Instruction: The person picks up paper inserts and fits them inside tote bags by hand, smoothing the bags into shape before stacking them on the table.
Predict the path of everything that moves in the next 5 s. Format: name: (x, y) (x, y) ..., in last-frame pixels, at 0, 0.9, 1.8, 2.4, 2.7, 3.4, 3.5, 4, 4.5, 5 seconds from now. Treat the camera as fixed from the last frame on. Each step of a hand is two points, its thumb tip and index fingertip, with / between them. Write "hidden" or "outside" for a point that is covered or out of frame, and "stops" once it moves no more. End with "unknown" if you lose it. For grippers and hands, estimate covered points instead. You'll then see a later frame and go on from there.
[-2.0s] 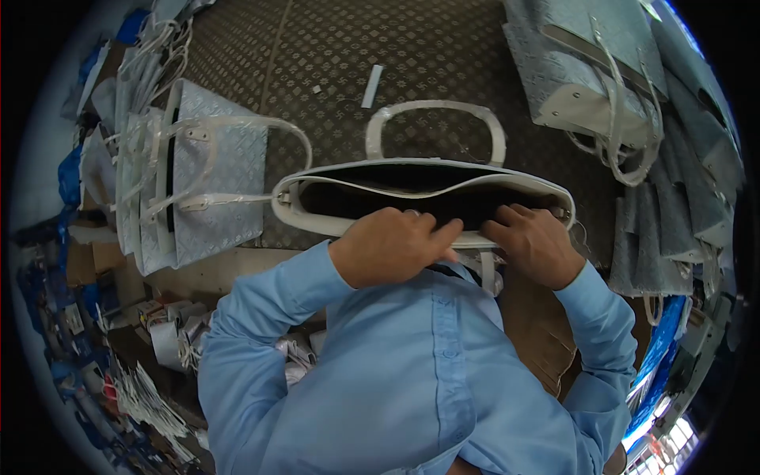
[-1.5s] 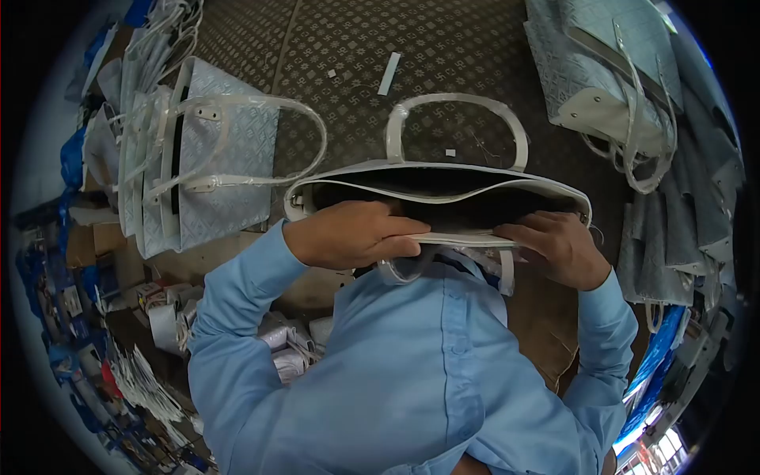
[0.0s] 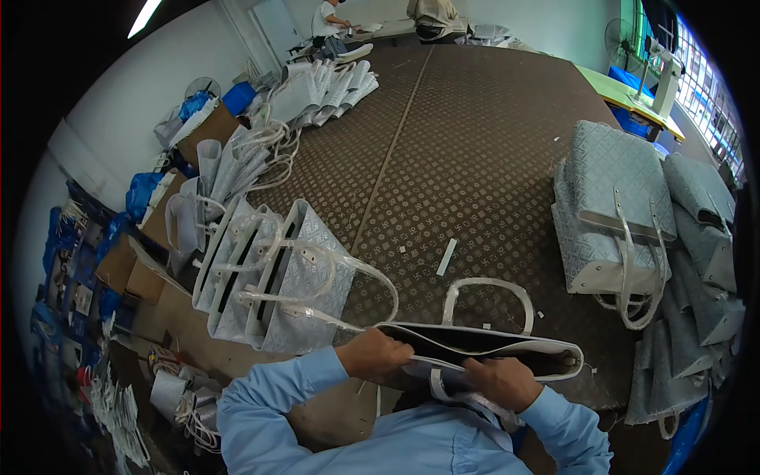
pale patterned tote bag: (475, 354) (496, 357) (500, 337) (497, 346) (499, 347) (502, 344) (497, 339) (494, 339) (497, 351) (461, 310)
left hand: (407, 367)/(397, 356) (443, 357)/(440, 352) (518, 369)/(523, 362) (451, 349)/(450, 340) (425, 337)/(423, 327) (498, 364)/(499, 355) (494, 360)/(494, 352) (491, 365)/(512, 349) (447, 353)/(447, 344) (450, 258)/(438, 253)
right hand: (468, 380)/(474, 372) (512, 372)/(524, 372) (542, 376)/(544, 355) (563, 376)/(567, 366) (564, 377)/(572, 367) (509, 373)/(515, 364) (505, 367)/(512, 362) (545, 381)/(542, 364) (564, 384)/(565, 372) (432, 403)/(435, 382)

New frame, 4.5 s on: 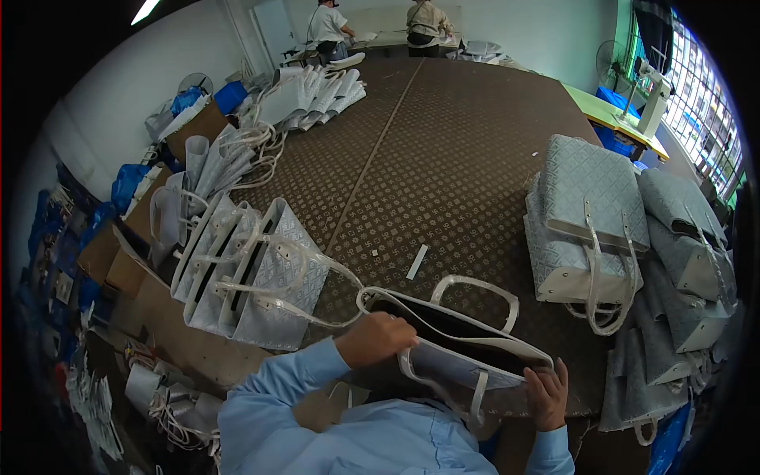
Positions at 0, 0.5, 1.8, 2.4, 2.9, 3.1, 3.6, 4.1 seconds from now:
pale patterned tote bag: (457, 347) (423, 306) (460, 318) (449, 332) (447, 342) (446, 342) stops
left hand: (408, 347)/(409, 338) (415, 258)/(405, 253) (441, 306)/(461, 314) (423, 335)/(426, 334) (404, 344)/(414, 343) (401, 349)/(408, 352) (430, 369)/(431, 353) (428, 370)/(431, 359)
right hand: (527, 384)/(528, 370) (393, 395)/(395, 372) (493, 339)/(507, 317) (498, 360)/(500, 346) (502, 371)/(500, 353) (492, 370)/(496, 352) (454, 372)/(445, 346) (453, 370)/(452, 358)

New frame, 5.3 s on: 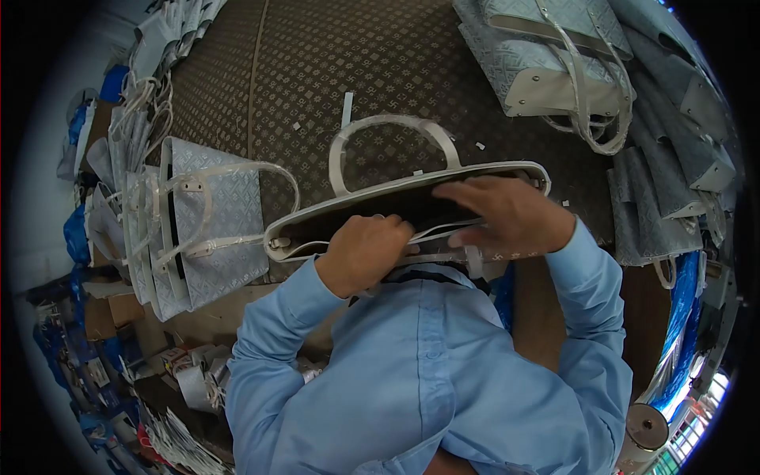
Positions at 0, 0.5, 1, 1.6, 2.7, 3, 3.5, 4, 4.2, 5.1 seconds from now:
pale patterned tote bag: (406, 216) (419, 210) (430, 208) (371, 232) (367, 228) (369, 234) (362, 234) (348, 234) (349, 230) (359, 232)
left hand: (415, 252)/(398, 239) (453, 241)/(436, 233) (461, 238)/(453, 225) (314, 269)/(305, 233) (311, 265)/(304, 263) (312, 272)/(303, 268) (325, 277)/(319, 260) (256, 255)/(277, 214) (259, 257)/(287, 215) (258, 244)/(291, 210)
right hand: (459, 238)/(447, 198) (505, 224)/(501, 192) (531, 193)/(536, 157) (456, 203)/(478, 148) (390, 255)/(387, 246) (379, 263)/(391, 247) (367, 271)/(356, 256) (308, 276)/(309, 264) (304, 275)/(302, 262) (307, 276)/(300, 262)

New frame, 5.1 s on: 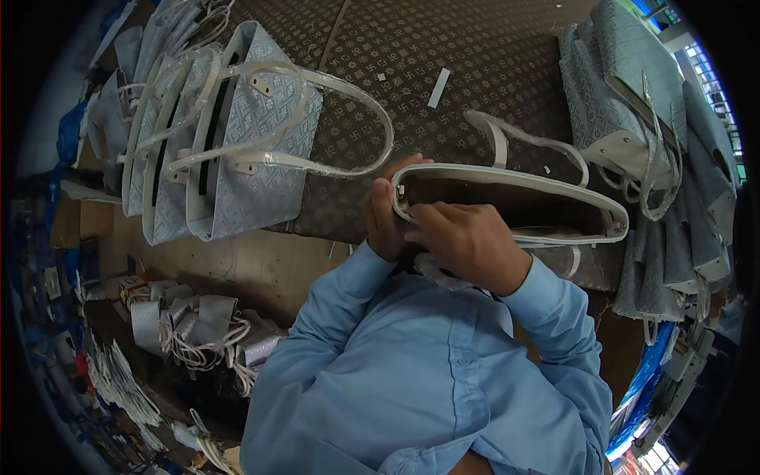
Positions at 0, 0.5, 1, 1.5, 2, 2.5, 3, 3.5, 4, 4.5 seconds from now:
pale patterned tote bag: (511, 210) (527, 215) (530, 221) (526, 217) (548, 216) (543, 217) (544, 224) (531, 229) (544, 236) (528, 217)
left hand: (370, 179)/(414, 156) (380, 190)/(409, 159) (398, 187)/(405, 155) (416, 167)/(403, 144) (436, 183)/(442, 145) (436, 176)/(441, 152) (551, 227)/(556, 194) (551, 236)/(543, 213) (560, 229)/(564, 213) (458, 179)/(471, 158)
right hand: (421, 238)/(425, 219) (436, 238)/(441, 220) (480, 248)/(494, 241) (592, 241)/(618, 197) (600, 251)/(614, 221) (601, 245)/(609, 230) (584, 244)/(598, 218) (576, 244)/(588, 231) (580, 240)/(593, 234) (586, 244)/(594, 234)

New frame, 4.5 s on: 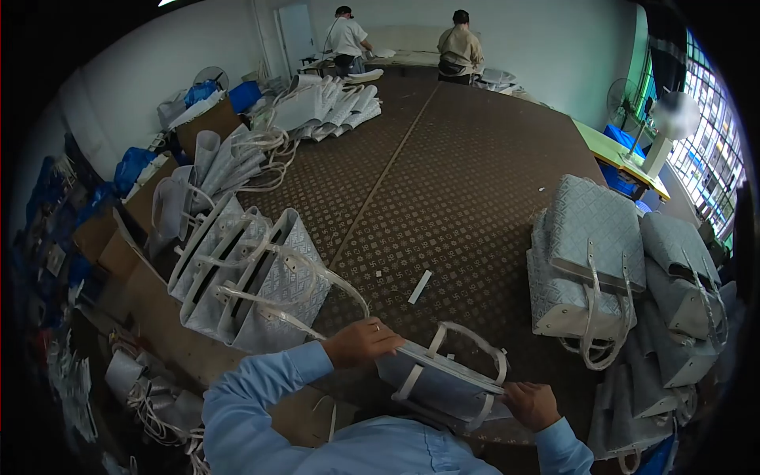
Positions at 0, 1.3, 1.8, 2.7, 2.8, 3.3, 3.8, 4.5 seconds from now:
pale patterned tote bag: (442, 382) (454, 330) (445, 376) (422, 341) (420, 342) (408, 345) (428, 343) (458, 305)
left hand: (392, 355)/(402, 342) (385, 311)/(393, 319) (375, 360)/(390, 369) (360, 347)/(373, 346) (361, 344)/(372, 343) (346, 349)/(354, 350) (376, 350)/(383, 350) (386, 340)/(403, 337)
right hand: (500, 401)/(508, 393) (513, 375)/(515, 369) (505, 407)/(515, 395) (628, 285)/(633, 287) (628, 282)/(630, 280) (626, 287)/(636, 286) (640, 348)/(634, 348) (527, 322)/(547, 291)

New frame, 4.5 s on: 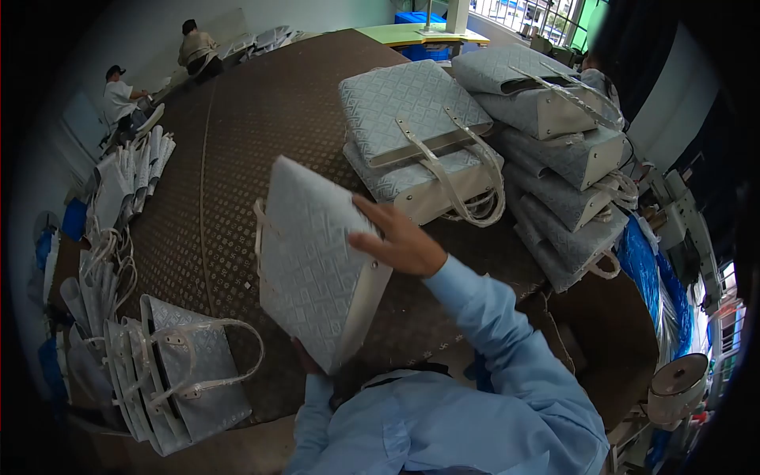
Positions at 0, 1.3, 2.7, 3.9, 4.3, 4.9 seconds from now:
pale patterned tote bag: (318, 261) (435, 127) (435, 127) (435, 127) hidden hidden
pale patterned tote bag: (196, 368) (196, 368) (243, 325) (355, 385) (349, 392) (349, 392)
left hand: (289, 336)/(303, 321) (344, 351)/(333, 334) (244, 353)/(241, 336) (363, 390)/(371, 366) (385, 422)/(398, 401) outside
right hand: (351, 242)/(360, 198) (381, 346)/(367, 335) (203, 364)/(205, 354) outside outside outside

